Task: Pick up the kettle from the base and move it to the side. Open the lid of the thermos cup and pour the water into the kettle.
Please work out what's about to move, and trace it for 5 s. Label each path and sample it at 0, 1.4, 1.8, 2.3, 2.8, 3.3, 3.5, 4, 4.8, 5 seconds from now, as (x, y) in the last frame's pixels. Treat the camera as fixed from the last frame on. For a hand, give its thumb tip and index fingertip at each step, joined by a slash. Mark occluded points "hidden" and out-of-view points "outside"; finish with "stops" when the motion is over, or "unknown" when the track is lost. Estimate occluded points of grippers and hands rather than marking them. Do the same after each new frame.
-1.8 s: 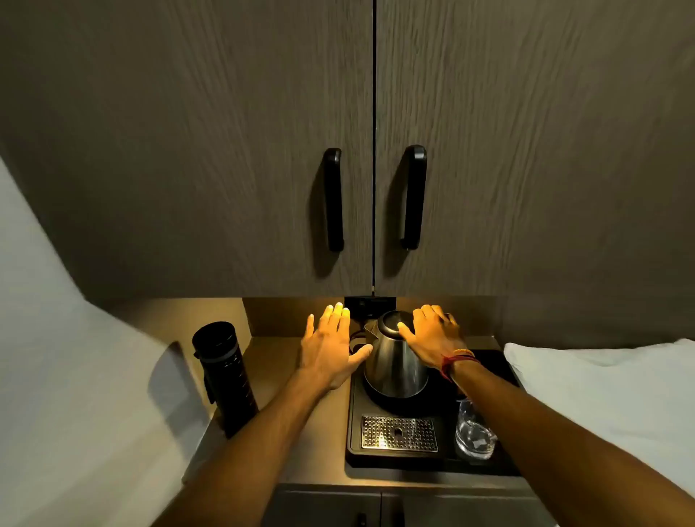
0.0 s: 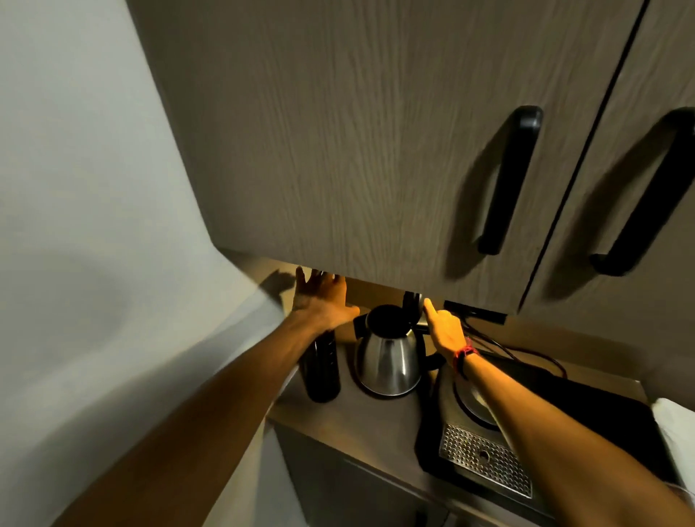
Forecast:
round black thermos lid: hidden (374, 386) (366, 423) (358, 421) stops
left hand: (355, 308)/(339, 271) (382, 403)/(375, 361) (381, 421)/(364, 384) (340, 344)/(306, 319) (359, 349)/(336, 319) (356, 356)/(341, 316) (353, 354)/(341, 313) (353, 350)/(343, 310) (357, 336)/(329, 316) (344, 342)/(315, 319)
right hand: (424, 307)/(425, 324) (415, 320)/(424, 298) stops

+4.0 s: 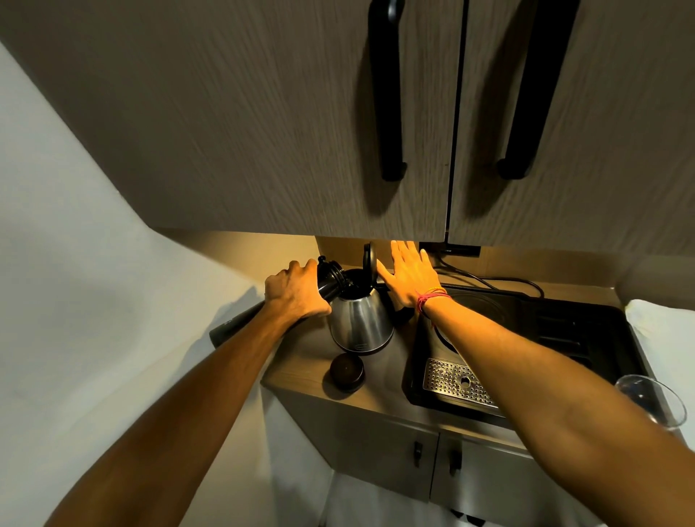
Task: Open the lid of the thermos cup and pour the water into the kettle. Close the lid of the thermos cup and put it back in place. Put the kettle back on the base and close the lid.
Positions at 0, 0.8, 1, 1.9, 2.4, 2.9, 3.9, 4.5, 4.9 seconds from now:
stainless steel kettle: (359, 315) (359, 315) (359, 315) (359, 315) (351, 316) (339, 317) (339, 317) (339, 317) (355, 316)
black thermos bottle: (282, 305) (302, 310) (297, 312) (284, 309) stops
round black thermos lid: (346, 371) (346, 371) (346, 371) (346, 371) (346, 371) (354, 370) (277, 267) (272, 270) (272, 270)
left hand: (325, 305)/(311, 269) (327, 292)/(299, 277) (317, 300)/(286, 283) (341, 293)/(334, 251) (341, 312)/(338, 270) (354, 362)/(342, 337) (292, 280)/(267, 255) (347, 297)/(334, 244) (375, 327)/(351, 269)
right hand: (378, 262)/(396, 243) (380, 262)/(395, 241) (383, 265)/(392, 243) (365, 267)/(373, 253) (353, 283)/(356, 262) (364, 353)/(354, 320) (301, 316)/(295, 274) (385, 304)/(381, 271) (395, 296)/(391, 278)

